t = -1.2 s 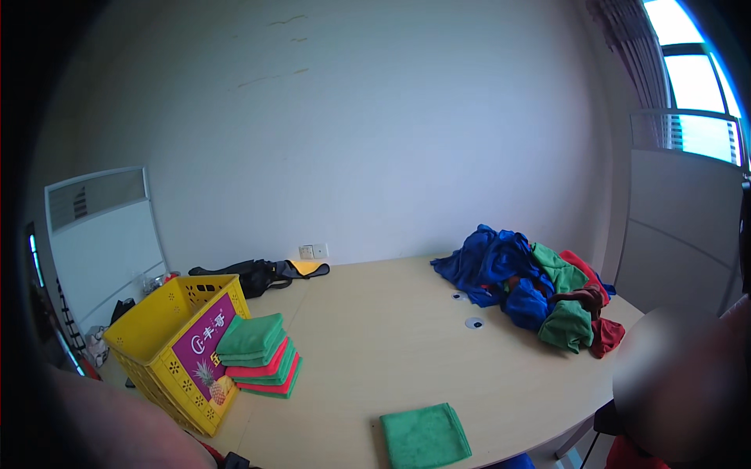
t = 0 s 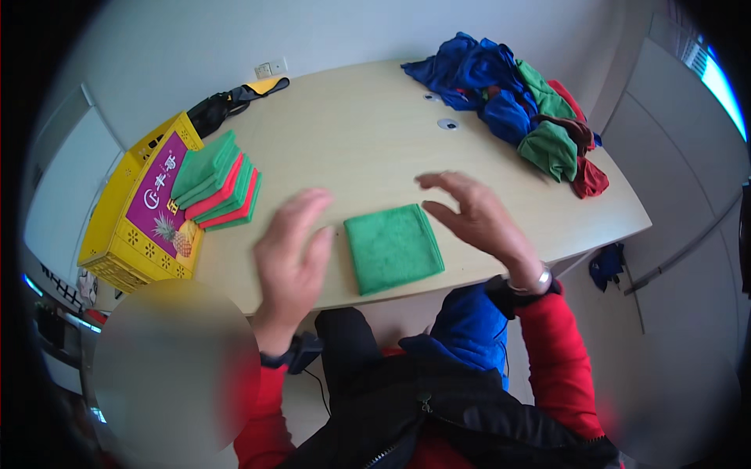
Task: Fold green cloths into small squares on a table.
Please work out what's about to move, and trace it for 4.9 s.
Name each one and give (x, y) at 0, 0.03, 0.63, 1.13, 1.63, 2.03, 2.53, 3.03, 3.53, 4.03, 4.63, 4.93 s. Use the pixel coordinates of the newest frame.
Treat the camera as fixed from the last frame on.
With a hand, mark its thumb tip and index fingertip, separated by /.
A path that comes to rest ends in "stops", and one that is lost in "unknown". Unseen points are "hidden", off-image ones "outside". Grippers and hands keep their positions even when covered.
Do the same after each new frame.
folded green cloth: (393, 247) (393, 247) (385, 245) (381, 256) (380, 250) (384, 241) (380, 250) (380, 256) (377, 255) (364, 259) (369, 264) (337, 268)
left hand: (307, 254)/(306, 212) (336, 232)/(337, 211) (382, 242)/(369, 219) (348, 254)/(335, 237) (376, 245)/(364, 221) unknown
right hand: (428, 206)/(425, 176) (422, 217)/(417, 192) (393, 236)/(399, 210) (407, 272)/(411, 253) (376, 249)/(381, 225) (393, 232)/(400, 207) (373, 243)/(376, 218) (375, 261)/(377, 234) (389, 266)/(394, 240) (370, 251)/(372, 226) (376, 253)/(380, 228) (343, 258)/(347, 230)

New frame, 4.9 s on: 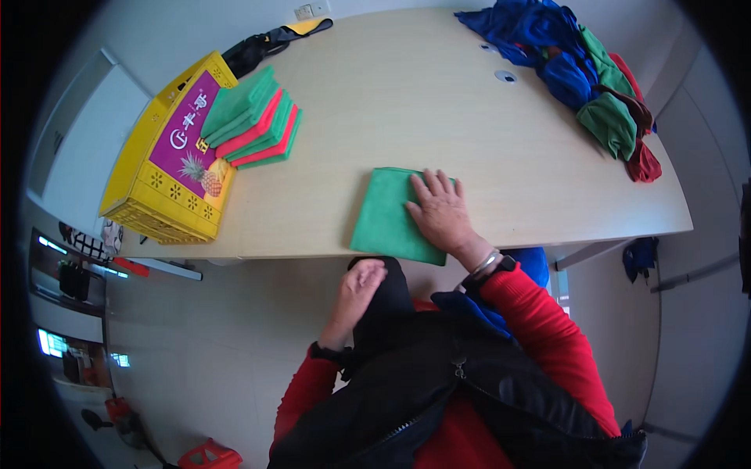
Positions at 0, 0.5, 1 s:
folded green cloth: (405, 215) (338, 255) (233, 74)
left hand: (379, 272)/(382, 263) (311, 257)/(318, 242) (211, 79)/(219, 74)
right hand: (412, 205)/(420, 176) (428, 230)/(432, 201) (446, 228)/(448, 202)

